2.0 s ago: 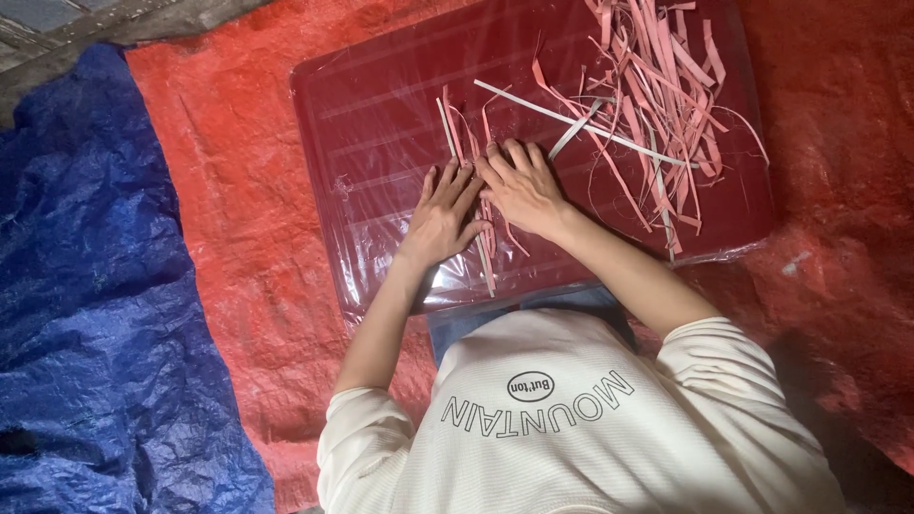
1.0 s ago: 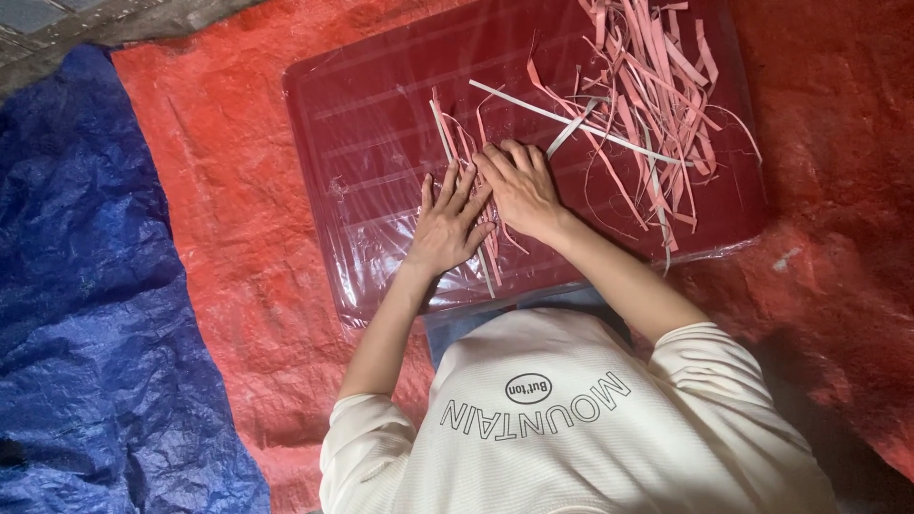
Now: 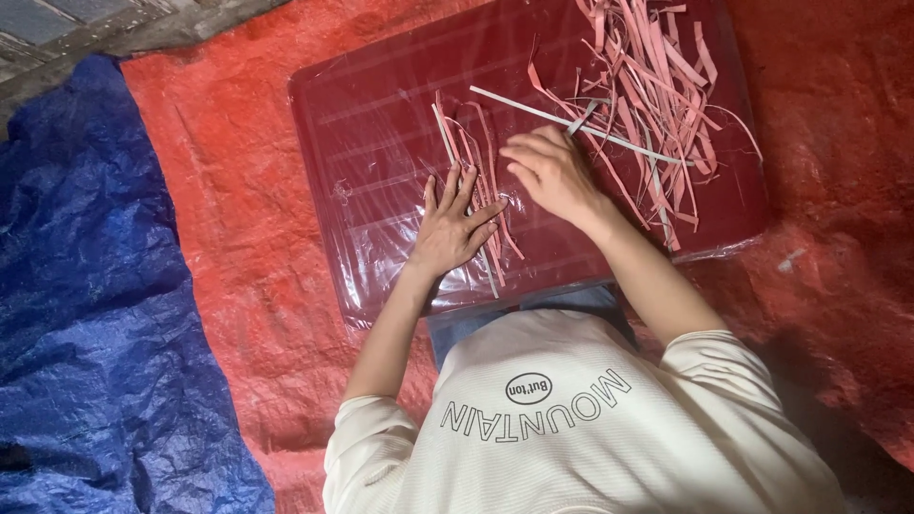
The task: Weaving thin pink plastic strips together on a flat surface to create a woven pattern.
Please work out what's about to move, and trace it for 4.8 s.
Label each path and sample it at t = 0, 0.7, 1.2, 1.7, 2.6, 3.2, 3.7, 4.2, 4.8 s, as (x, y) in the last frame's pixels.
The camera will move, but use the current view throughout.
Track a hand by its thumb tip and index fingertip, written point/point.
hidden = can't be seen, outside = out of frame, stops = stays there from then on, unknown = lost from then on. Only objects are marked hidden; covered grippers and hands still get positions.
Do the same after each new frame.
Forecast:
white plastic strip: (467, 200) (467, 200) (467, 200) (467, 200) (453, 106) (646, 113) hidden hidden hidden
right hand: (509, 166)/(503, 155) (598, 91)/(584, 104) (500, 120)/(494, 112) (443, 136)/(449, 132) (474, 1)/outside (649, 24)/(641, 20) (673, 102)/(660, 90) (647, 94)/(648, 100) (630, 68)/(628, 59)

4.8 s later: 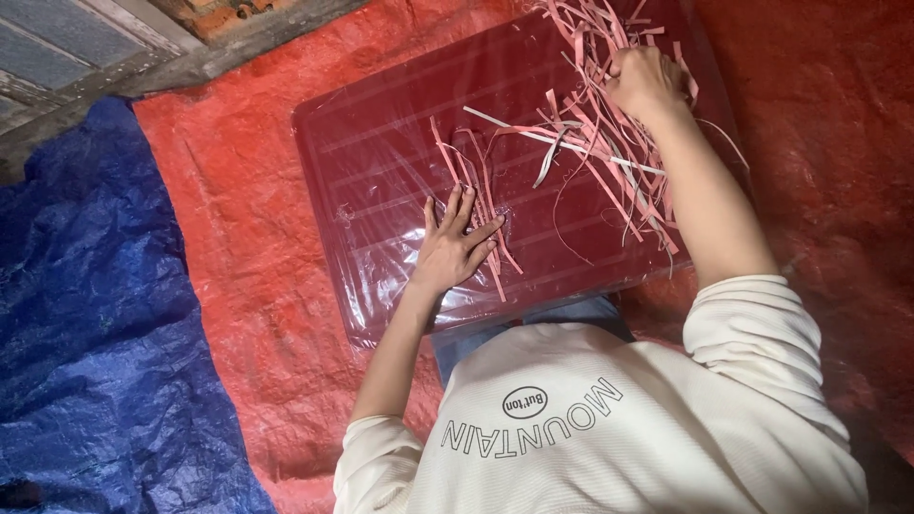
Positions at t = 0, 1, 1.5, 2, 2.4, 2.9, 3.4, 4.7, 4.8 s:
long pink plastic strip: hidden (701, 107) (713, 114) (720, 113) (726, 113) (735, 105) (716, 88) (521, 158) (533, 154)
right hand: (616, 87)/(613, 79) (654, 52)/(633, 47) (652, 46)/(631, 47) (676, 21)/(686, 13) (678, 19)/(654, 22) (754, 14)/(712, 21) outside/(703, 17) (510, 137)/(510, 140) (523, 126)/(522, 131)

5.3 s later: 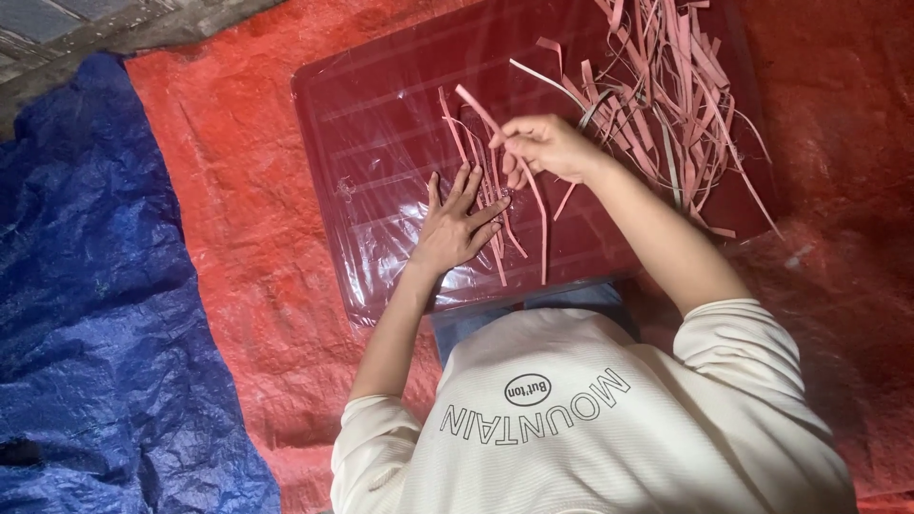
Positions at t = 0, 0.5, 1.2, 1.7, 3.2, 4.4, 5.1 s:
long pink plastic strip: (526, 168) (547, 178) (508, 156) (516, 150) (521, 145) (510, 150) (499, 131)
right hand: (508, 149)/(492, 149) (563, 120)/(555, 123) (486, 130)/(478, 128) (474, 139)/(470, 139) (479, 151)/(467, 127) (464, 150)/(464, 148) (471, 126)/(465, 149)

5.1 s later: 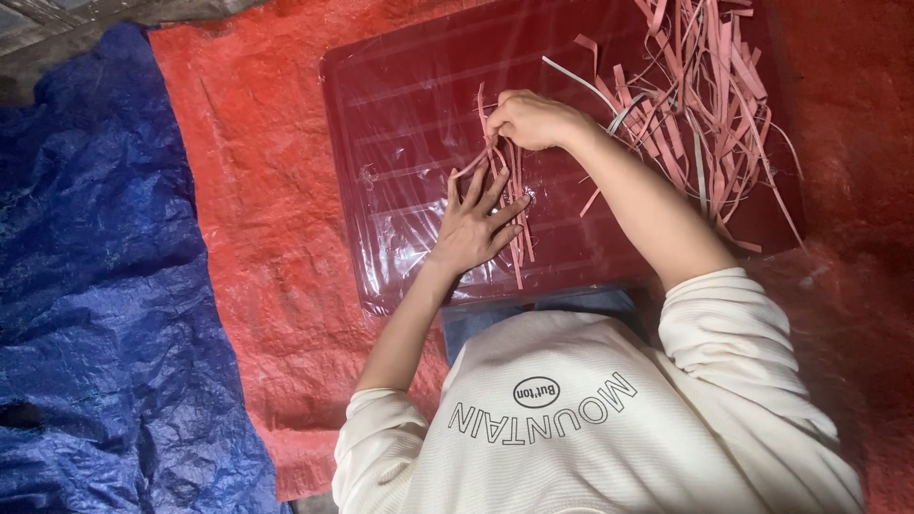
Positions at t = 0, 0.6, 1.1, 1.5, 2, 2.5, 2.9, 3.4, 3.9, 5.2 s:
long pink plastic strip: (528, 131) (528, 125) (534, 137) (534, 154) (528, 163) (534, 178) (533, 186) (535, 192) (535, 185) (522, 184)
right hand: (501, 124)/(492, 146) (492, 112)/(474, 118) (496, 151)/(487, 152) (511, 160)/(505, 159) (534, 165)/(528, 166) (534, 182)/(531, 183) (534, 190)/(525, 189) (609, 195)/(618, 198) (554, 185)/(545, 188) (534, 181)/(521, 169)

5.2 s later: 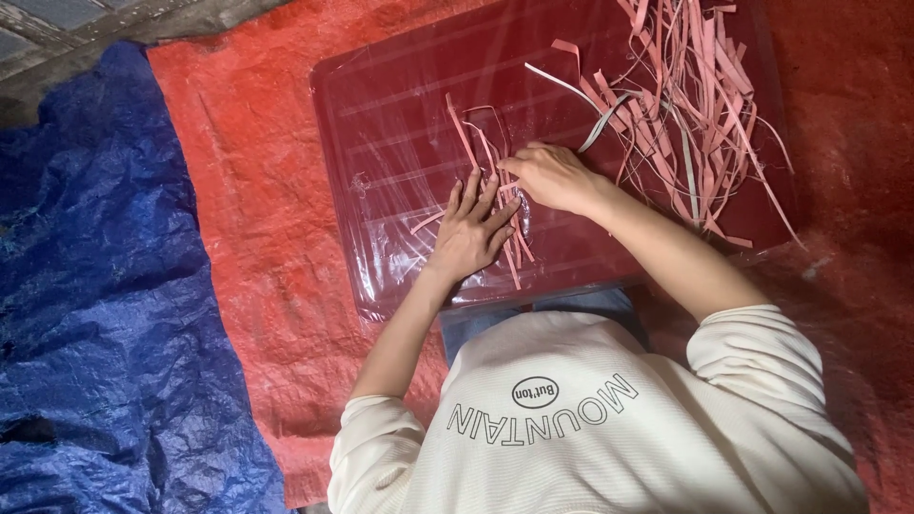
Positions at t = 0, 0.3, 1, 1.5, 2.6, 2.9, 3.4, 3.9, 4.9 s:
right hand: (522, 182)/(509, 171) (516, 187)/(513, 183) (510, 184)/(505, 173) (528, 181)/(505, 159) (489, 167)/(496, 170) (517, 167)/(514, 161) (514, 111)/(511, 148) (535, 134)/(528, 136) (509, 179)/(513, 165)

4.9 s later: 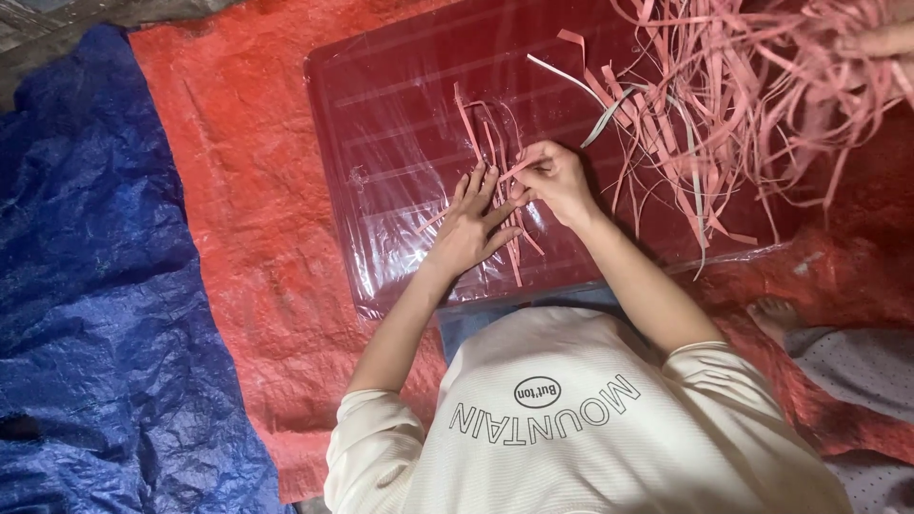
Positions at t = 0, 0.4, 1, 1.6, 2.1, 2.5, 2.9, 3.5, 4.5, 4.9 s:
long pink plastic strip: (507, 176) (503, 174) (504, 172) (512, 182) (510, 178) (497, 94) (496, 114) (503, 138) (498, 167) (500, 167)
right hand: (514, 173)/(519, 158) (503, 176)/(499, 161) (506, 171)/(504, 154) (530, 238)/(534, 202) (527, 190)/(530, 187) (526, 110)/(512, 104) (514, 127)/(499, 126) (514, 152)/(500, 139) (517, 170)/(506, 160) (515, 182)/(489, 172)

